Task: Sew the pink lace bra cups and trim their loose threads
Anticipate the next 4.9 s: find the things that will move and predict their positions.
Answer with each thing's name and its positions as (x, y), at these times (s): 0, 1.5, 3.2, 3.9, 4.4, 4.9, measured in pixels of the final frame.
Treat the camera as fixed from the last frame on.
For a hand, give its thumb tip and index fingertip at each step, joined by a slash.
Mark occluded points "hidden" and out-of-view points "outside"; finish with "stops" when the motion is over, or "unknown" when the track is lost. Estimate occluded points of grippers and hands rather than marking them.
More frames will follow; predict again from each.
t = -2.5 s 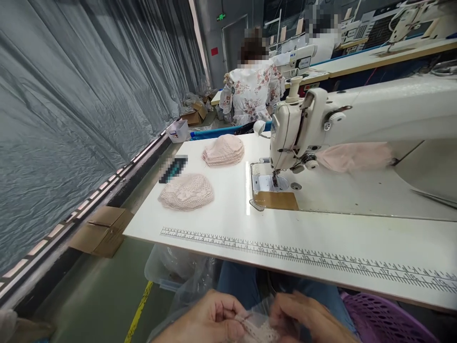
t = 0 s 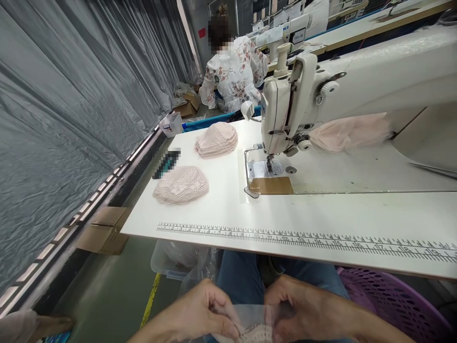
pink lace bra cup with mesh lining: (253, 327) (258, 324) (265, 319) (209, 181) (186, 125) (217, 132)
left hand: (247, 341)/(243, 333) outside/(247, 330) (259, 337)/outside unknown
right hand: outside/(268, 339) outside unknown

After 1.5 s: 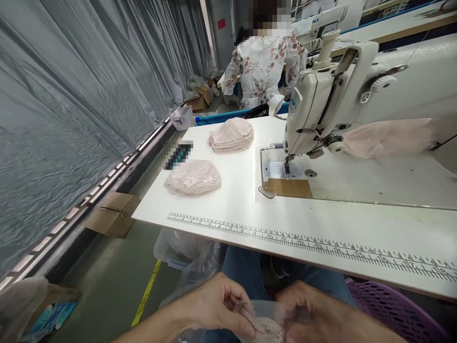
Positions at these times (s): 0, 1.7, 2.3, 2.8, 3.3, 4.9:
pink lace bra cup with mesh lining: (266, 324) (273, 320) (224, 177) (204, 118) (233, 128) (231, 137)
left hand: outside/(254, 327) (269, 337)/outside unknown

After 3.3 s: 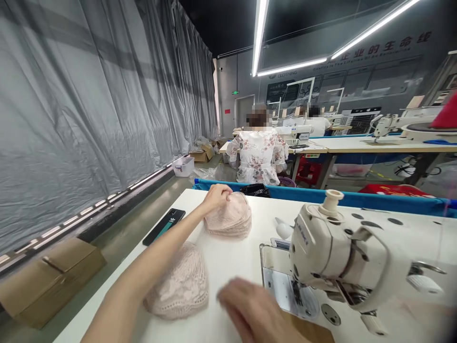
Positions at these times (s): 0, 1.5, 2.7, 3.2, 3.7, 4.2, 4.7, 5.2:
pink lace bra cup with mesh lining: (230, 209) (226, 217) stops
pink lace cup piece: hidden (195, 273) hidden outside (235, 301) (235, 298) stops
sheer pink mesh lining piece: hidden hidden hidden hidden hidden (400, 304) outside hidden
left hand: (236, 196)/(234, 193) (184, 273)/(187, 277) unknown

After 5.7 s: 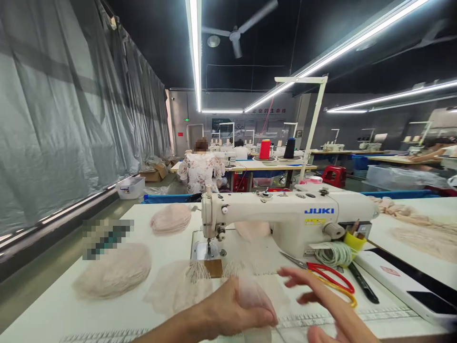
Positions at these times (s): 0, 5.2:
sheer pink mesh lining piece: (253, 299) (282, 247)
left hand: (281, 320)/(273, 327) (265, 223)/(279, 244)
right hand: (298, 329)/(281, 275) (291, 249)/(291, 256)

